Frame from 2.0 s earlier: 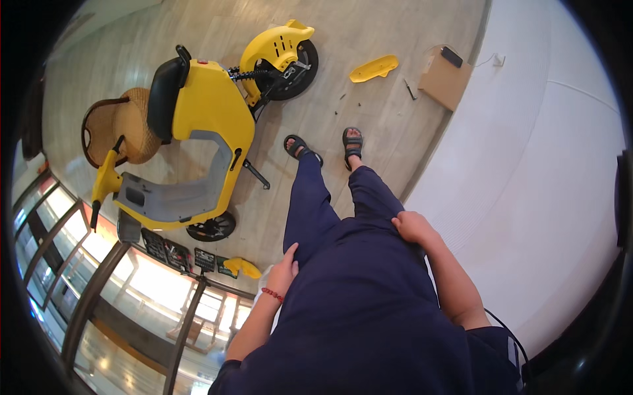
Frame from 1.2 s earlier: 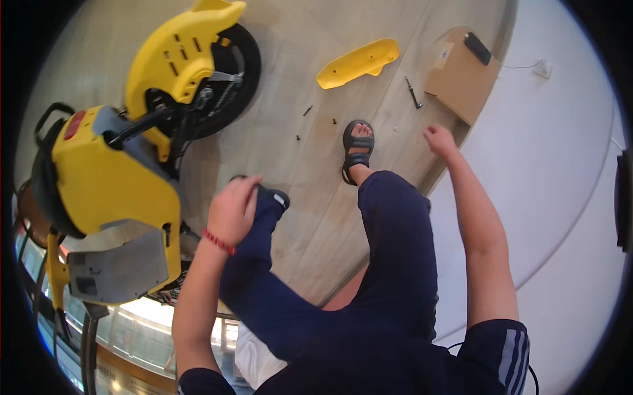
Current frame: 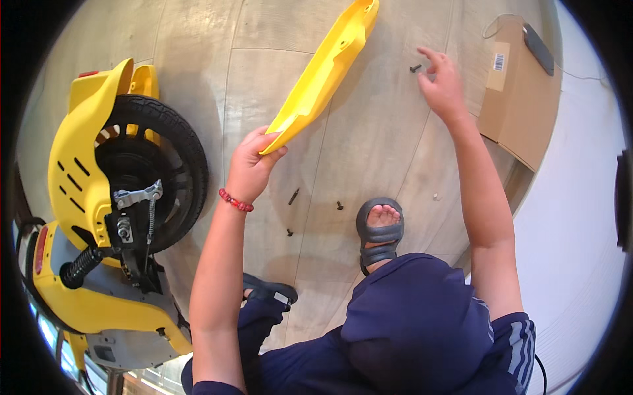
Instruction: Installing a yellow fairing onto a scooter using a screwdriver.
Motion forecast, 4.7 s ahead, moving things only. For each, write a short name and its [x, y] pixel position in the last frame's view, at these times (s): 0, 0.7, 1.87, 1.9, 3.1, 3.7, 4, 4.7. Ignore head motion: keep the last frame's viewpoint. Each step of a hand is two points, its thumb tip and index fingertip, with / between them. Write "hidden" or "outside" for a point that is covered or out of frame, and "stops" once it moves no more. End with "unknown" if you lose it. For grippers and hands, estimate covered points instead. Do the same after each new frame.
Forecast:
yellow plastic fairing cover: [321, 77] [180, 273] [157, 287] [158, 293] [127, 259] [118, 264] [119, 253] [118, 252]
left hand: [285, 150]/[288, 136] [191, 315]/[205, 296] [153, 305]/[159, 292] [153, 309]/[160, 296] [131, 293]/[136, 279] [132, 293]/[136, 280] [133, 279]/[134, 267] [157, 264]/[115, 262]
right hand: [425, 74]/[421, 52] [365, 36]/[349, 28] [141, 177]/[135, 155] [133, 175]/[119, 153] [119, 181]/[100, 177] [123, 199]/[95, 187] [116, 207]/[94, 189] [118, 210]/[101, 177]

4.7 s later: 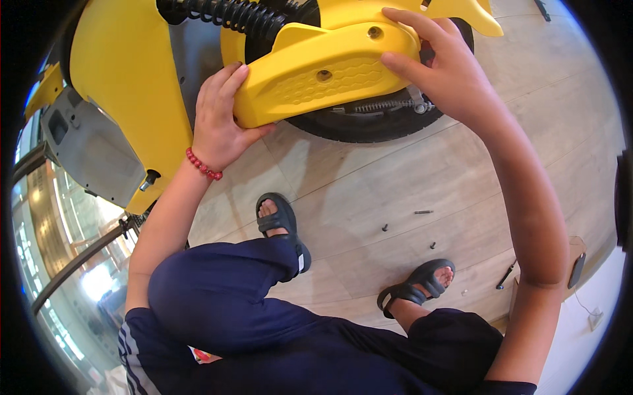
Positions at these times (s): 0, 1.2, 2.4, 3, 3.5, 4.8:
yellow plastic fairing cover: [321, 71] [338, 74] [347, 71] [347, 70] [343, 63] [344, 71]
black bolt: hidden hidden hidden hidden [541, 234] [469, 68]
left hand: [266, 124]/[248, 65] [319, 117]/[330, 40] [354, 95]/[363, 26] [347, 95]/[359, 26] [318, 79]/[344, 30] [335, 93]/[356, 31]
right hand: [391, 60]/[399, 19] [392, 58]/[388, 15] [387, 54]/[396, 17] [387, 61]/[397, 15] [546, 230]/[547, 229] [486, 80]/[476, 56]

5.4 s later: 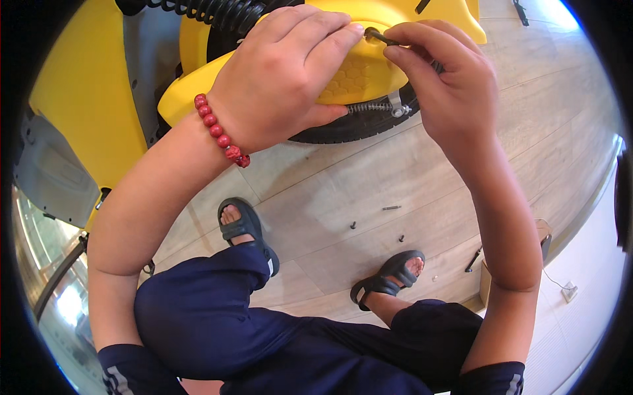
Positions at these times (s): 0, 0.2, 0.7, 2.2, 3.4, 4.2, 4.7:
yellow plastic fairing cover: [346, 74] [349, 79] [352, 80] [352, 78] [350, 81] [357, 78] [359, 78]
black bolt: [382, 38] [376, 35] [375, 35] [376, 31] stops
left hand: [342, 94]/[362, 25] [337, 82]/[358, 22] [341, 101]/[366, 26] [345, 100]/[365, 27] [349, 93]/[363, 24] [342, 92]/[359, 28] [346, 80]/[361, 24]
right hand: [396, 50]/[393, 36] [385, 45]/[386, 30] [382, 37]/[389, 33] [379, 36]/[389, 35] [373, 32]/[389, 38] stops

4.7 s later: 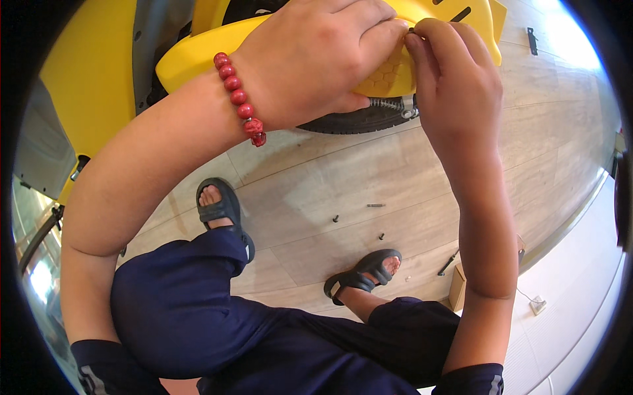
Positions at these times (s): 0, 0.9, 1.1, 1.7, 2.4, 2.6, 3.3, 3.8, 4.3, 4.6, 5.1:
yellow plastic fairing cover: [388, 75] [247, 53] [239, 54] [238, 53] [253, 50] [244, 48] [262, 45] [250, 45] [360, 52] [354, 44] [364, 59]
black socket-handle screwdriver: [447, 264] [447, 264] [447, 264] [447, 264] [447, 264] [447, 264] [447, 264] [447, 264] [447, 264] [445, 257] [502, 221]
left hand: [370, 73]/[406, 24] [361, 106]/[401, 38] [364, 105]/[402, 40] [363, 102]/[400, 37] [366, 106]/[403, 37] [354, 98]/[395, 31] [356, 92]/[400, 33] [351, 89]/[397, 32] [317, 61]/[383, 11] [312, 57]/[376, 8] [333, 75]/[390, 19]
right hand: [409, 31]/[420, 37] [418, 55]/[423, 44] [421, 77]/[420, 52] [410, 54]/[418, 58] [425, 63]/[417, 48] [412, 50]/[412, 41] [416, 50]/[415, 33] [419, 58]/[425, 35] [478, 242]/[480, 238] [441, 267]/[448, 268] [490, 233]/[490, 228]

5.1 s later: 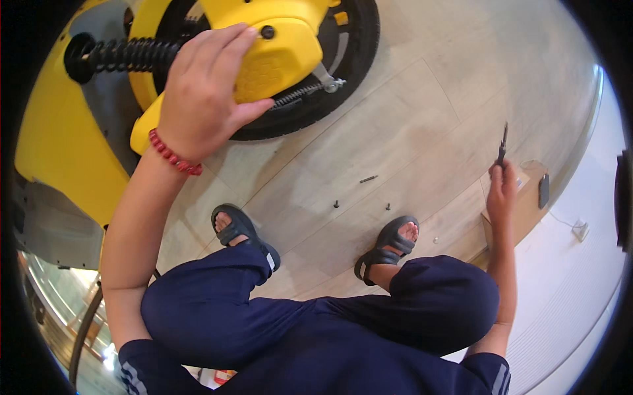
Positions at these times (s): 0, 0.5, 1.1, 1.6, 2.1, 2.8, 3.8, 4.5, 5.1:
yellow plastic fairing cover: [257, 69] [262, 78] [172, 112] [172, 108] [173, 107] [178, 104] [175, 106] [184, 116] [171, 113]
black bolt: [267, 33] [267, 33] [270, 37] [267, 37] [261, 42] [249, 42] [260, 41] [258, 44] hidden
black socket-handle screwdriver: [502, 150] [374, 58] [336, 51] [328, 48] [306, 52] [297, 43] [324, 35] [286, 71] [323, 75]
left hand: [248, 92]/[250, 29] [268, 93]/[256, 33] [274, 93]/[257, 35] [276, 89]/[260, 34] [277, 86]/[262, 32] [271, 94]/[259, 33] [279, 101]/[267, 38] [268, 104]/[259, 46] [269, 101]/[262, 35]
right hand: [494, 167]/[494, 162] [421, 88]/[419, 62] [369, 71]/[372, 60] [366, 65]/[362, 53] [357, 59]/[328, 41] [350, 65]/[319, 25] [385, 62]/[356, 21] [286, 92]/[305, 125] [336, 116]/[346, 109]

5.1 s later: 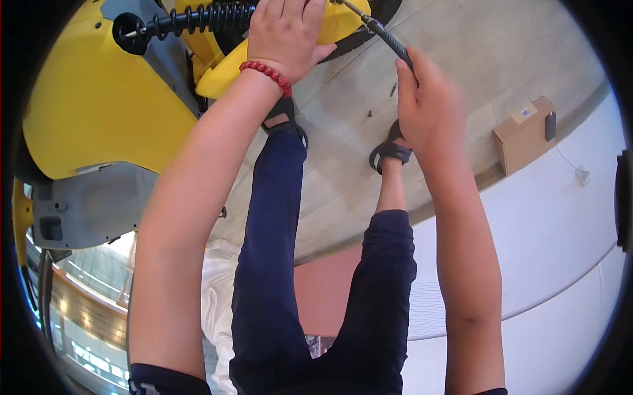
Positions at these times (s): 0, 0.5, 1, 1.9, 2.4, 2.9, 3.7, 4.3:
yellow plastic fairing cover: [242, 59] [243, 66] [241, 65] [245, 63] [242, 64] [245, 68] [269, 57] [269, 57]
black socket-handle screwdriver: [386, 37] [382, 43] [377, 39] [377, 42] [378, 45] [377, 47] [380, 54] [375, 48]
left hand: [329, 44]/outside [330, 45]/outside [332, 46]/outside [334, 44]/outside [331, 42]/outside [327, 48]/outside [344, 19]/[358, 19] [351, 15]/[356, 18]
right hand: [398, 67]/[402, 61] [395, 67]/[403, 68] [386, 59]/[393, 75] [384, 68]/[394, 77] [384, 68]/[394, 76] [381, 68]/[390, 81] [401, 64]/[373, 70] [377, 63]/[389, 84]

